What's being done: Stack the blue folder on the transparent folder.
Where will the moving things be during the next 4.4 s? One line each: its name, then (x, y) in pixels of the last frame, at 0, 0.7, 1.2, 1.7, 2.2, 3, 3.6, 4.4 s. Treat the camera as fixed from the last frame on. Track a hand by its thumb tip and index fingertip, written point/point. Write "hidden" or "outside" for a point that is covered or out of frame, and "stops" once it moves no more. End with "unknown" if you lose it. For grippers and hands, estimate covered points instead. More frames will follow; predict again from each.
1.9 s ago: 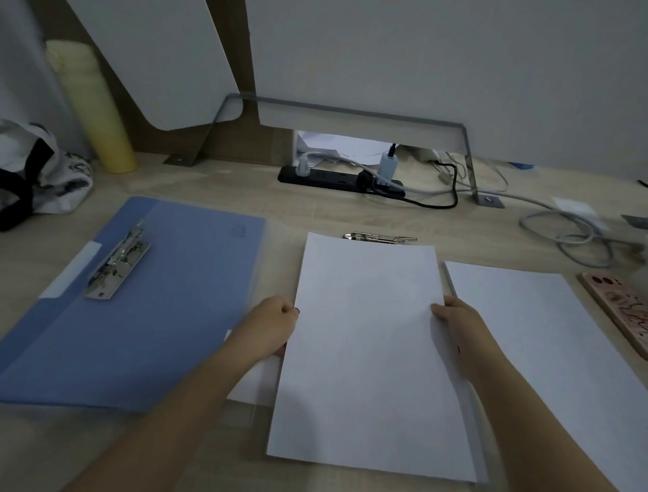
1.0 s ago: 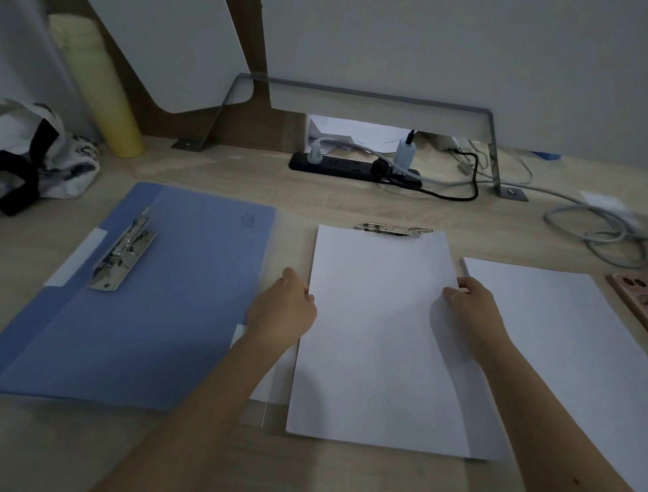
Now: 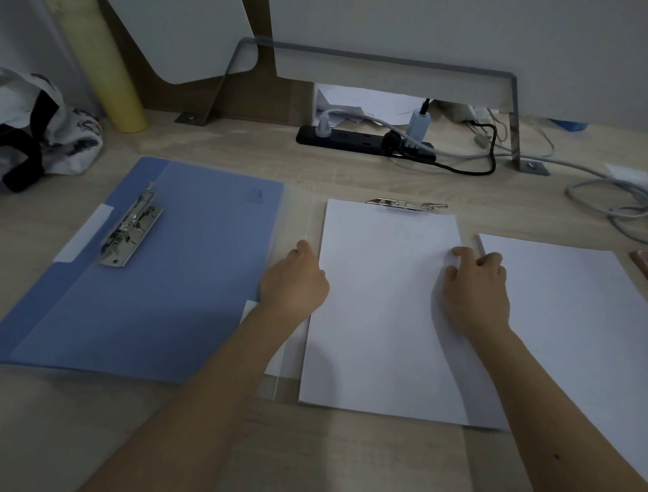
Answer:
stack of white paper: (577, 330) (577, 330) (577, 330) (577, 330) (577, 330) (577, 330) (570, 362) outside
left hand: (317, 263)/(309, 257) (317, 267)/(318, 242) (385, 265)/(371, 226) (383, 262)/(371, 222) (380, 260)/(365, 247) (420, 259)/(401, 238) (535, 337)/(510, 304) (618, 253)/(579, 252)
right hand: (460, 269)/(462, 252) (470, 282)/(461, 265) (459, 269)/(454, 257) (414, 194)/(402, 174) (376, 207)/(372, 191) (508, 251)/(500, 238) (647, 313)/(647, 330) outside

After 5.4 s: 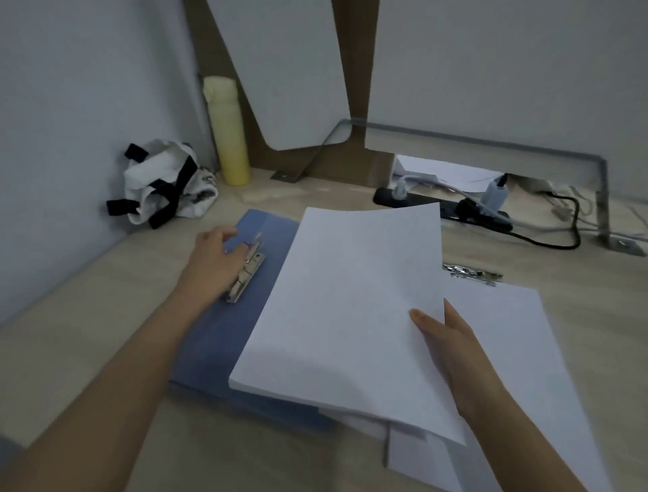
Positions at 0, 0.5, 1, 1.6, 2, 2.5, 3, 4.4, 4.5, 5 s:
blue folder: (238, 330) (238, 330) (238, 330) (238, 330) (238, 330) (238, 330) (238, 330) (279, 305) (270, 307) (278, 304)
transparent folder with metal clips: (370, 424) (382, 339) (380, 331) (374, 331) (377, 330) (376, 328) (378, 326) (493, 368) stops
stack of white paper: (354, 309) (303, 311) (297, 311) (294, 315) (293, 310) (295, 308) (297, 298) hidden hidden hidden
left hand: (246, 245)/(239, 235) (238, 247)/(245, 251) (257, 229)/(264, 242) (233, 235)/(242, 275) (238, 275)/(243, 286) (237, 274)/(244, 283) (239, 226)/(268, 231) (241, 277)/(209, 255) (234, 278)/(203, 270) (228, 265)/(239, 275)
right hand: (411, 312)/(403, 290) (361, 313)/(363, 292) (352, 313)/(359, 291) (353, 313)/(361, 290) (354, 312)/(363, 289) (354, 312)/(362, 292) (355, 311)/(360, 296) (347, 314)/(348, 298) (336, 315)/(335, 306) (359, 284)/(354, 285)

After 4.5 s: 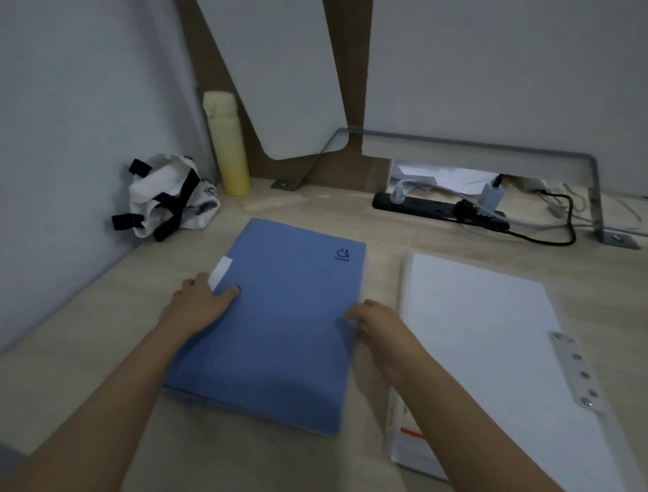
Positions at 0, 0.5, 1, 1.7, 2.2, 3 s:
blue folder: (278, 314) (288, 311) (517, 358) (441, 318) (335, 264) (294, 221)
transparent folder with metal clips: (496, 365) (496, 365) (496, 365) (434, 429) (320, 345) (277, 286)
left hand: (240, 287)/(209, 280) (236, 275)/(247, 284) (447, 313)/(441, 313) (397, 339)/(380, 283) (287, 343)/(275, 250) (247, 290)/(237, 216)
right hand: (343, 319)/(342, 310) (364, 288)/(359, 290) (583, 354)/(566, 350) (491, 335)/(499, 318) (346, 357)/(378, 275) (302, 294)/(326, 235)

